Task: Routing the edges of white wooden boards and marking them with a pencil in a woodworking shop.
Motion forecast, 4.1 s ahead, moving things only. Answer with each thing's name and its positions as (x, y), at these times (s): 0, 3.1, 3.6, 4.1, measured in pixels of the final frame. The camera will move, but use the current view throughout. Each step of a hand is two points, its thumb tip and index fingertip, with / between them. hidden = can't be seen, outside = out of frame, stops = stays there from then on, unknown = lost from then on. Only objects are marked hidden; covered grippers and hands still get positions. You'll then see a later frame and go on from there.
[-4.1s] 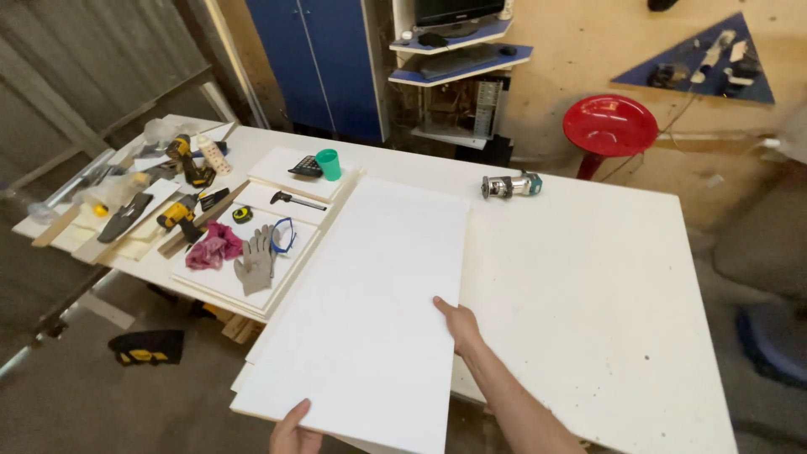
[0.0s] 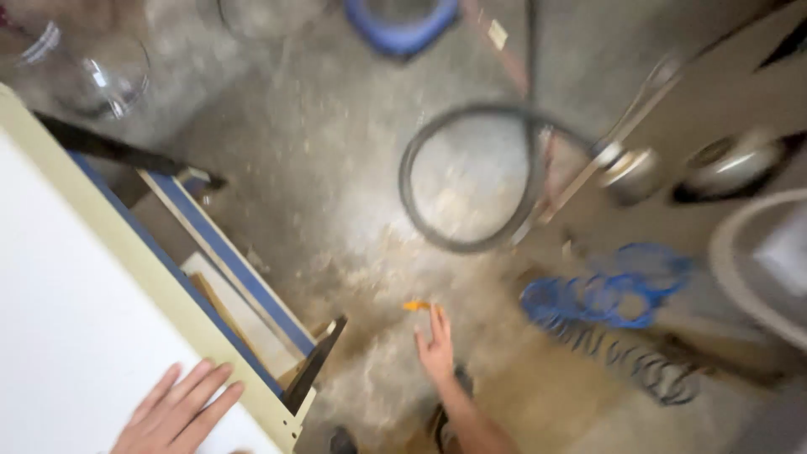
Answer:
right hand: (418, 331)/(432, 308) outside unknown

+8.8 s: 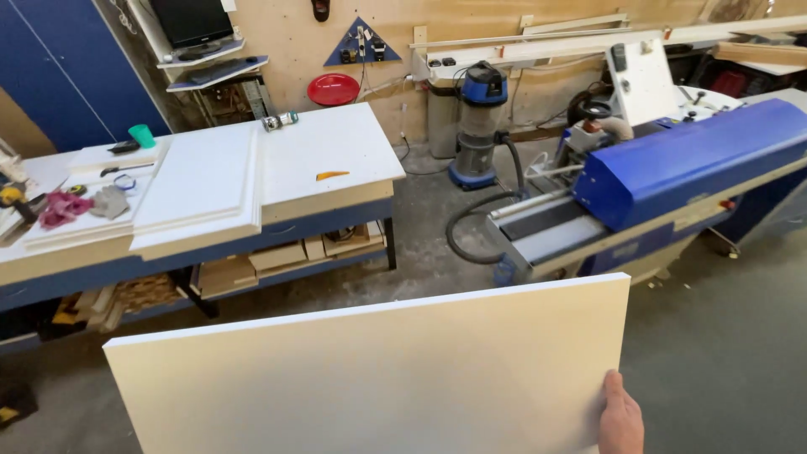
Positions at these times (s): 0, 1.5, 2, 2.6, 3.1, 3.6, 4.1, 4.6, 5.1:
white wooden board: (372, 385) (414, 125) (391, 116) (361, 129) (360, 137) (355, 139) (351, 142) (350, 136) (355, 130)
teal and silver trim router: (280, 121) (280, 121) (280, 121) (280, 121) (280, 121) (280, 121) (280, 121) (283, 122) (329, 75)

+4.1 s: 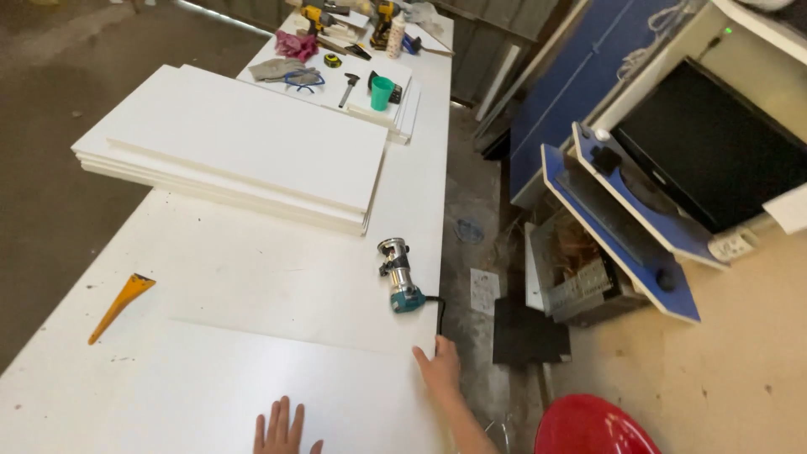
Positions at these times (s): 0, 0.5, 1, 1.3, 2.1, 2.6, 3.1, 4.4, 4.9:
white wooden board: (284, 404) (278, 401) (282, 421) (265, 452) outside outside (300, 451) (306, 449) (307, 453)
teal and silver trim router: (400, 275) (403, 277) (511, 414) outside outside outside outside outside outside
left hand: (323, 437)/(301, 399) (327, 438)/(305, 404) (324, 438)/(303, 404) outside/(350, 449) outside outside outside outside outside
right hand: (417, 346)/(438, 335) (393, 283)/(411, 270) (494, 412)/(507, 396) outside outside outside outside outside outside

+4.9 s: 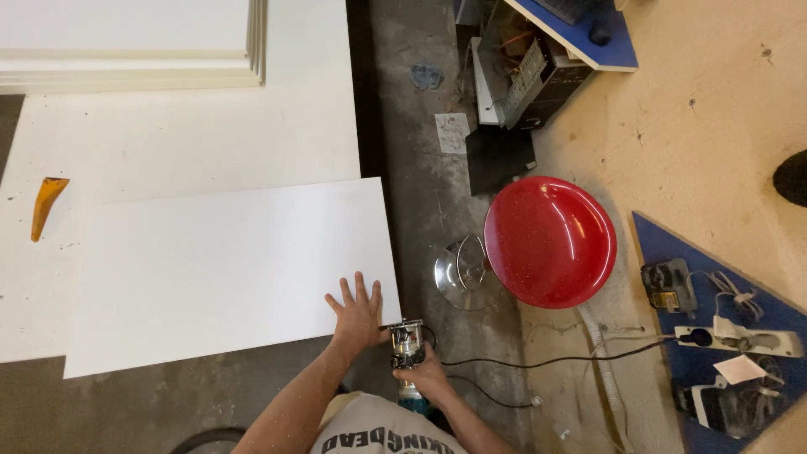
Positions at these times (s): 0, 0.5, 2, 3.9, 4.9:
white wooden board: (240, 274) (237, 273) (191, 241) (234, 301) (228, 301)
teal and silver trim router: (410, 363) (409, 363) (496, 377) (468, 391) (408, 398)
left hand: (392, 334)/(377, 283) (391, 334)/(377, 283) (242, 256)/(234, 254) (314, 281)/(301, 272) (386, 367)/(372, 307)
right hand: (393, 371)/(415, 342) (393, 370)/(420, 342) (478, 375)/(494, 383) (448, 391)/(475, 383) (391, 406)/(425, 376)

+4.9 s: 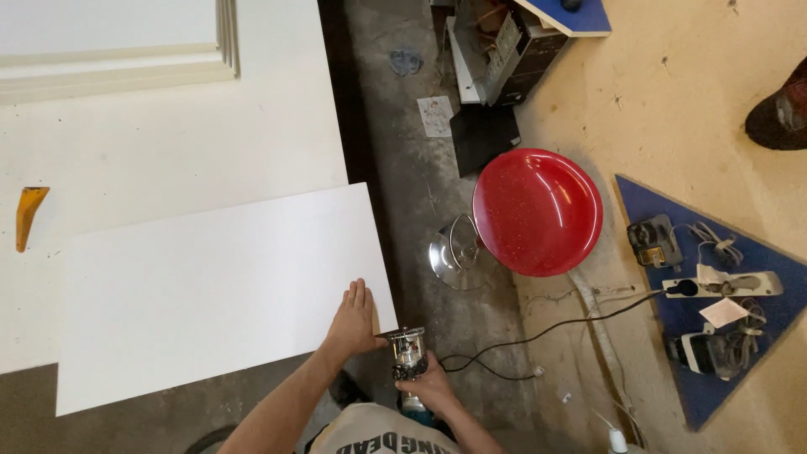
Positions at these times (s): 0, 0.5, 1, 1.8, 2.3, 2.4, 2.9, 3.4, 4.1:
teal and silver trim router: (411, 373) (408, 369) (406, 369) (408, 368) (408, 367) (408, 367) (404, 366) (408, 366) (476, 368)
left hand: (387, 346)/(368, 289) (386, 340)/(368, 289) (384, 339)/(369, 290) (386, 341)/(370, 289) (385, 339)/(370, 290) (386, 339)/(370, 290) (385, 340)/(369, 290) (386, 338)/(370, 290) (381, 331)/(392, 303)
right hand: (395, 381)/(426, 351) (393, 378)/(420, 345) (391, 377)/(422, 344) (391, 379)/(411, 349) (393, 377)/(419, 344) (393, 378)/(414, 346) (389, 376)/(409, 346) (392, 376)/(412, 346) (459, 363)/(484, 348)

